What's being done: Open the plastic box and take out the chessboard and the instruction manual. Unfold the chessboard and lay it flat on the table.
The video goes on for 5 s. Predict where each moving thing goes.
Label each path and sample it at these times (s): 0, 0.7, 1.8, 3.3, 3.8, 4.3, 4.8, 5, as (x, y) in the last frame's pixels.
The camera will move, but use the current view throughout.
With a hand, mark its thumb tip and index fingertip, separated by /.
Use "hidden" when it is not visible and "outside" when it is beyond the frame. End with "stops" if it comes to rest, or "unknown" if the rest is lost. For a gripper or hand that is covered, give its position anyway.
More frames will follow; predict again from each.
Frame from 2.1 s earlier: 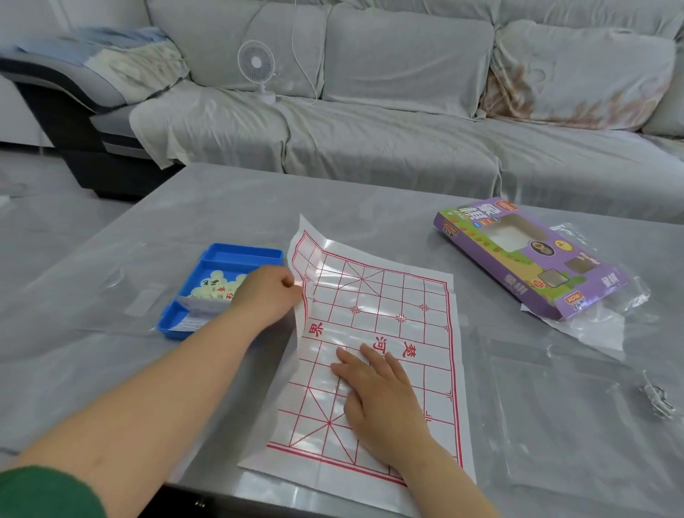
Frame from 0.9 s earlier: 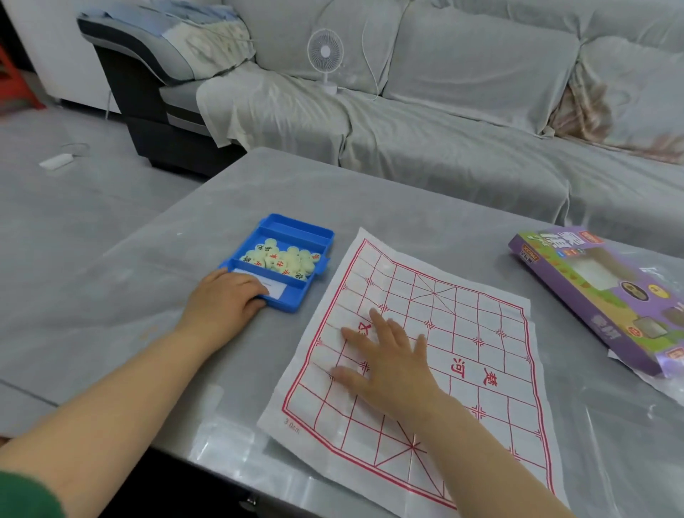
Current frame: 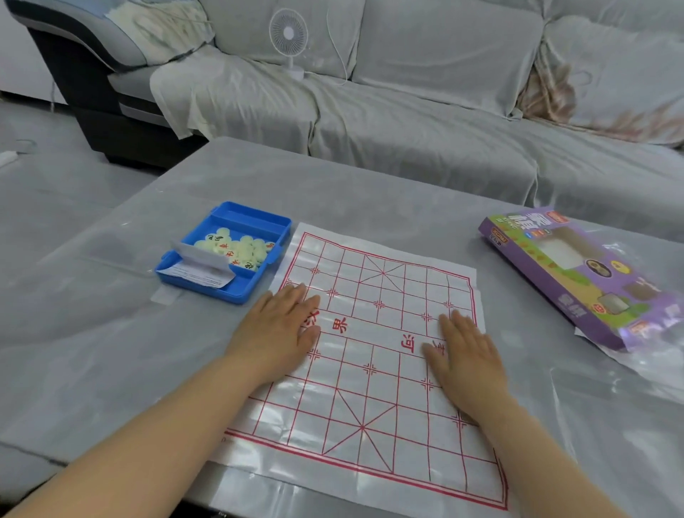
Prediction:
folded white instruction manual: (200, 266) (200, 266) (241, 216) (539, 324) stops
metal wire puzzle: hidden hidden hidden outside outside outside (638, 383) (638, 383)
left hand: (319, 316)/(322, 281) (314, 303)/(320, 280) (202, 276)/(166, 241) (613, 456)/(584, 382) (619, 462)/(570, 413) (667, 508)/(582, 406) (635, 488)/(577, 414) (661, 515)/(579, 401)
right hand: (422, 340)/(439, 305) (417, 298)/(432, 273) (278, 224)/(274, 221) outside outside outside outside outside

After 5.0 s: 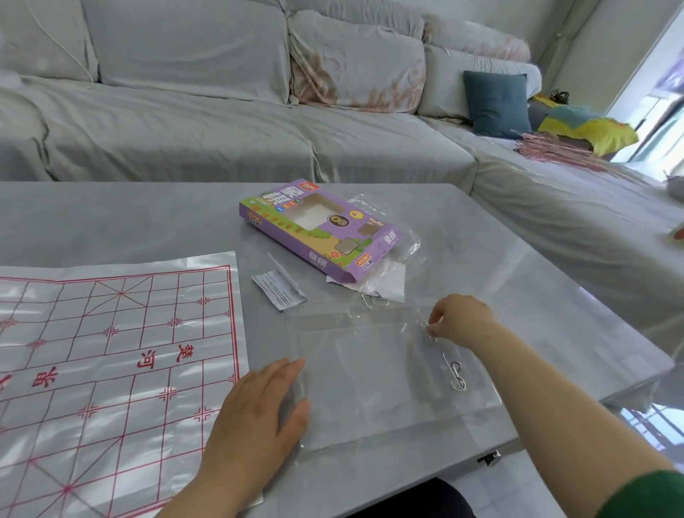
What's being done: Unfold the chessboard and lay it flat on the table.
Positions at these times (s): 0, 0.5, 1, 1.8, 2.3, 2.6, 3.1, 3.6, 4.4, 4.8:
clear plastic packaging tray: (390, 372) (390, 372) (390, 372) (390, 372) (390, 372) (390, 372) (392, 368) (410, 290) (346, 225) (334, 207)
purple cardboard game box: (320, 229) (320, 229) (320, 229) (320, 229) (320, 229) (320, 229) (320, 229) (320, 229) (320, 229) (303, 215)
metal wire puzzle: (433, 329) (444, 323) (381, 301) stops
metal wire puzzle: (456, 374) (456, 374) (456, 374) (460, 361) (367, 299) (359, 312) stops
left hand: (300, 418)/(301, 341) (306, 403)/(305, 369) (304, 404)/(303, 378) (301, 406)/(305, 349) (298, 410)/(301, 339) (307, 400)/(302, 346) (305, 376)/(297, 330) (229, 358)/(234, 349) (218, 357)/(214, 378) (216, 354)/(212, 369)
right hand: (430, 324)/(428, 321) (437, 316)/(448, 320) (408, 285)/(399, 277) (458, 367)/(460, 366) (367, 287)/(361, 285) (411, 302)/(431, 280) (463, 359)/(453, 353) (467, 286)/(467, 294) (382, 236)/(382, 232) (371, 222)/(372, 217)

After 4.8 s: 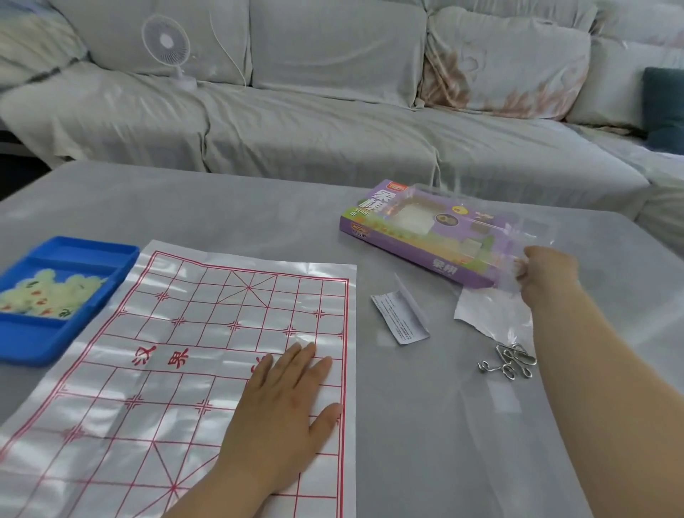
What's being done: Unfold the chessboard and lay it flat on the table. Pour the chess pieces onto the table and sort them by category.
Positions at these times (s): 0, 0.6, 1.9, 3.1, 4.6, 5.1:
blue plastic box with clear lid: (56, 297) (56, 297) (56, 297) (40, 317) (329, 356) (310, 336)
clear plastic packaging tray: (470, 230) (437, 218) stops
pile of round pale chess pieces: (49, 295) (49, 295) (49, 295) (41, 315) (335, 352) (315, 334)
left hand: (332, 383)/(320, 390) (330, 383)/(319, 382) (41, 343)/(61, 343) outside (239, 335)/(238, 315) (231, 317)/(227, 300)
right hand: (524, 257)/(530, 252) (492, 243)/(489, 242) (311, 358)/(307, 328) (183, 401)/(245, 328) (421, 348)/(424, 318) (408, 299)/(402, 285)

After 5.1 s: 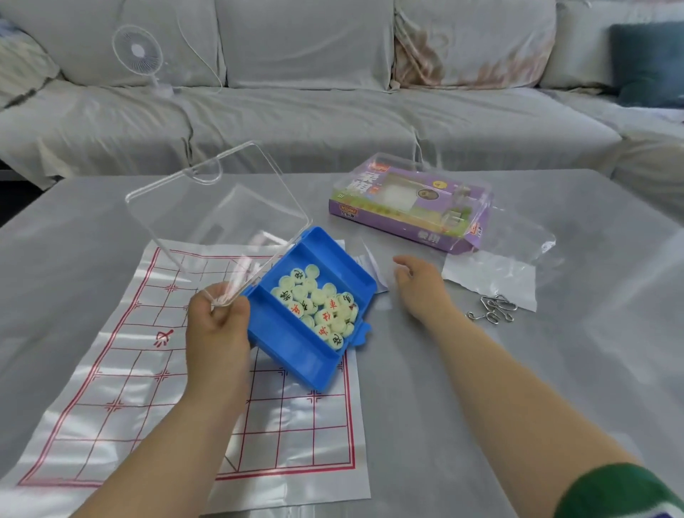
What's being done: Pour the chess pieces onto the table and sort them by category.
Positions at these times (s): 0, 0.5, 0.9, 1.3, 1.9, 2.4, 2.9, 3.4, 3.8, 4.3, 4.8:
blue plastic box with clear lid: (312, 307) (385, 327) (454, 338) (497, 320) (453, 319) (443, 323) (439, 317) (443, 318) (443, 316) (406, 306) (402, 293)
pile of round pale chess pieces: (316, 305) (395, 326) (436, 371) (469, 406) (448, 364) (433, 358) (439, 362) (436, 363) (441, 366) stops
left hand: (240, 293)/(236, 279) (338, 297)/(335, 301) (456, 316)/(443, 282) (501, 324)/(482, 282) (437, 288)/(423, 261) (418, 296)/(407, 259) (403, 295)/(398, 266) (396, 278)/(425, 273) (395, 276)/(425, 270) (353, 258)/(361, 241) (358, 249)/(375, 230)
right hand: (398, 266)/(392, 256) (386, 307)/(393, 283) (424, 291)/(403, 288) (432, 323)/(419, 322) (435, 338)/(434, 301) (408, 339)/(409, 306) (410, 344)/(402, 324) (408, 347)/(409, 332) (405, 343)/(390, 320) (418, 357)/(410, 364) (417, 354)/(409, 351)

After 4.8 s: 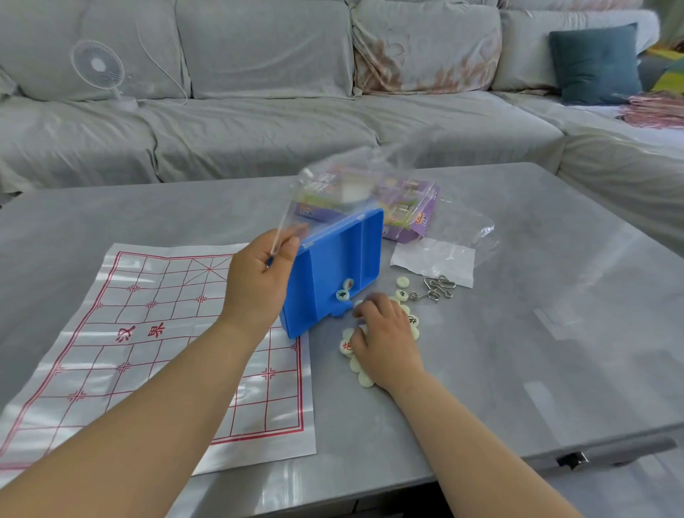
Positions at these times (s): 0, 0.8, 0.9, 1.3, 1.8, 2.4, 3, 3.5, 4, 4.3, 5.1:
blue plastic box with clear lid: (333, 269) (347, 269) (348, 270) (345, 267) (335, 264) (274, 250) (213, 275) (182, 291) (41, 288) (17, 290) outside
left hand: (292, 233)/(306, 215) (295, 241)/(312, 237) (297, 242)/(313, 236) (296, 242)/(313, 236) (289, 233)/(306, 228) (203, 220)/(214, 218) (130, 259)/(120, 238) (102, 270)/(115, 254) (28, 295)/(29, 281) outside/(1, 288) outside
right hand: (359, 327)/(355, 327) (350, 311)/(343, 284) (349, 309)/(344, 284) (336, 289)/(342, 284) (349, 302)/(348, 292) (371, 293)/(363, 279) (320, 279)/(323, 265) (240, 287)/(252, 272) (131, 277)/(152, 259) (88, 282)/(108, 267) (156, 293)/(151, 283)

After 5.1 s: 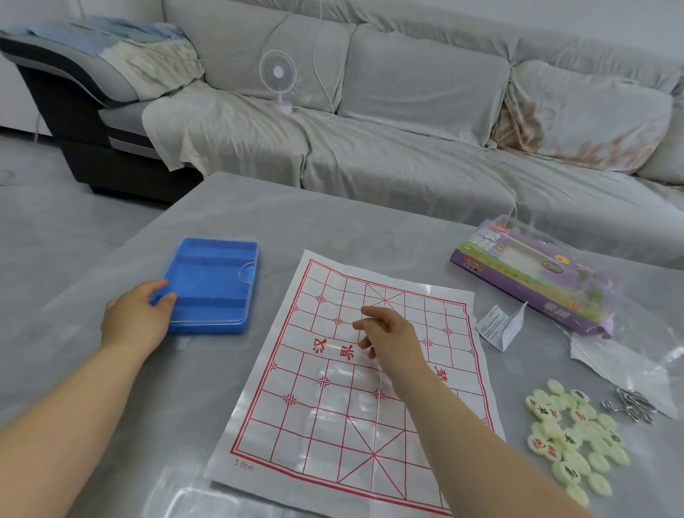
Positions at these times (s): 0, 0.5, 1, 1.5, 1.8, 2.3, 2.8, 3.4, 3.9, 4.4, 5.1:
blue plastic box with clear lid: (211, 284) (238, 293) hidden hidden hidden hidden hidden hidden hidden hidden hidden
pile of round pale chess pieces: (573, 436) (573, 436) (573, 436) (581, 437) (606, 443) (585, 437) (588, 437) (588, 434) stops
left hand: (168, 290)/(161, 277) (371, 303)/(377, 294) (515, 341)/(493, 307) (619, 409)/(562, 356) (640, 429)/(602, 373) (604, 400)/(593, 375) (626, 408)/(582, 380) (559, 392)/(574, 390) (578, 408)/(555, 405) (576, 415)/(540, 404) (577, 423)/(552, 420)
right hand: (369, 321)/(358, 307) (520, 370)/(511, 356) (650, 450)/(638, 430) (618, 410)/(560, 419) (648, 427)/(593, 419) (643, 454)/(616, 433) (635, 453)/(606, 432) (643, 452)/(635, 431) (639, 472)/(619, 443) (624, 473)/(613, 439) (584, 443)/(553, 430)

